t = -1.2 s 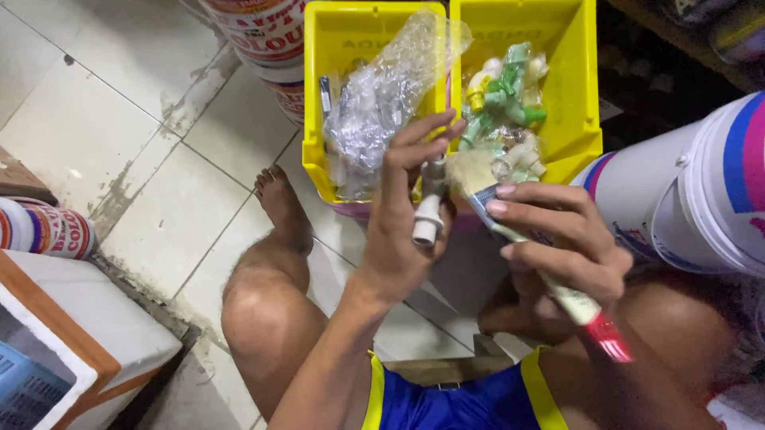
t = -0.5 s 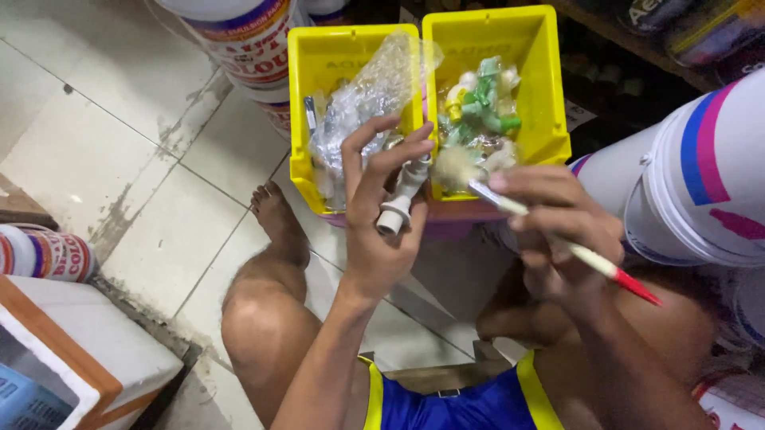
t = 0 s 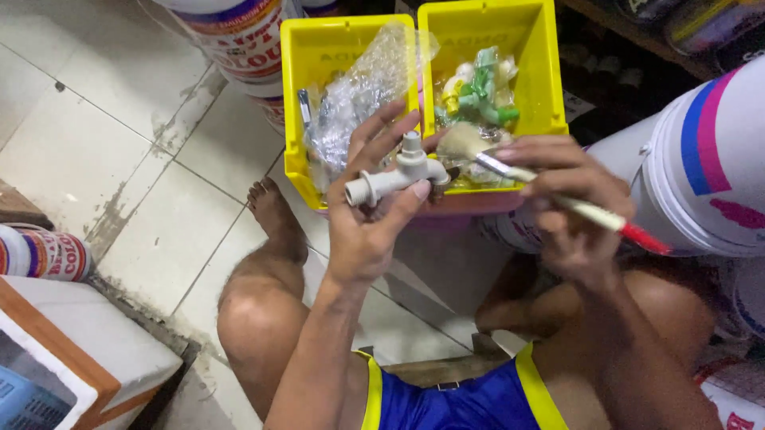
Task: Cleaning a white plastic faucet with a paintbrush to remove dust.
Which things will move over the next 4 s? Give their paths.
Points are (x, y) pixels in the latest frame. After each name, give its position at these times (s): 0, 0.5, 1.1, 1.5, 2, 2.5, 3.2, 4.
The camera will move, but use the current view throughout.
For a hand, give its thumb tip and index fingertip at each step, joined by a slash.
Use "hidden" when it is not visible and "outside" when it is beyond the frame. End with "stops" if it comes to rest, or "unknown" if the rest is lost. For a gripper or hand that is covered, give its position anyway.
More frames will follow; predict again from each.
white plastic faucet: (403, 174) (420, 184) (440, 201) (453, 194) (454, 194) (437, 156) (423, 156) (436, 151)
paintbrush with red-tipped handle: (547, 190) (551, 185) (555, 230) (596, 208) (588, 214) (616, 208) (575, 259) (602, 187)
left hand: (428, 185)/(415, 123) (445, 195)/(438, 134) (438, 186)/(430, 172) (440, 185)/(428, 182) (444, 196)/(434, 184) (431, 180)/(418, 143) (427, 184)/(418, 156) (433, 186)/(427, 156)
right hand: (550, 216)/(533, 207) (552, 218)/(535, 201) (550, 238)/(539, 226) (580, 225)/(563, 214) (590, 225)/(569, 223) (598, 218)/(600, 213) (541, 264)/(541, 244) (571, 210)/(589, 199)

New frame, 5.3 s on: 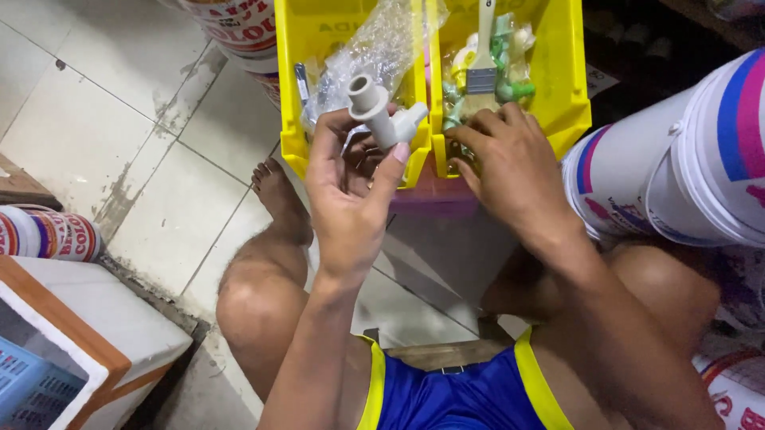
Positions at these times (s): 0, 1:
white plastic faucet: (385, 119) (620, 36)
clear plastic bag: (396, 33) (429, 43)
left hand: (404, 148)/(373, 120) (400, 44)/(393, 47)
right hand: (453, 167)/(451, 131) (618, 65)/(653, 48)

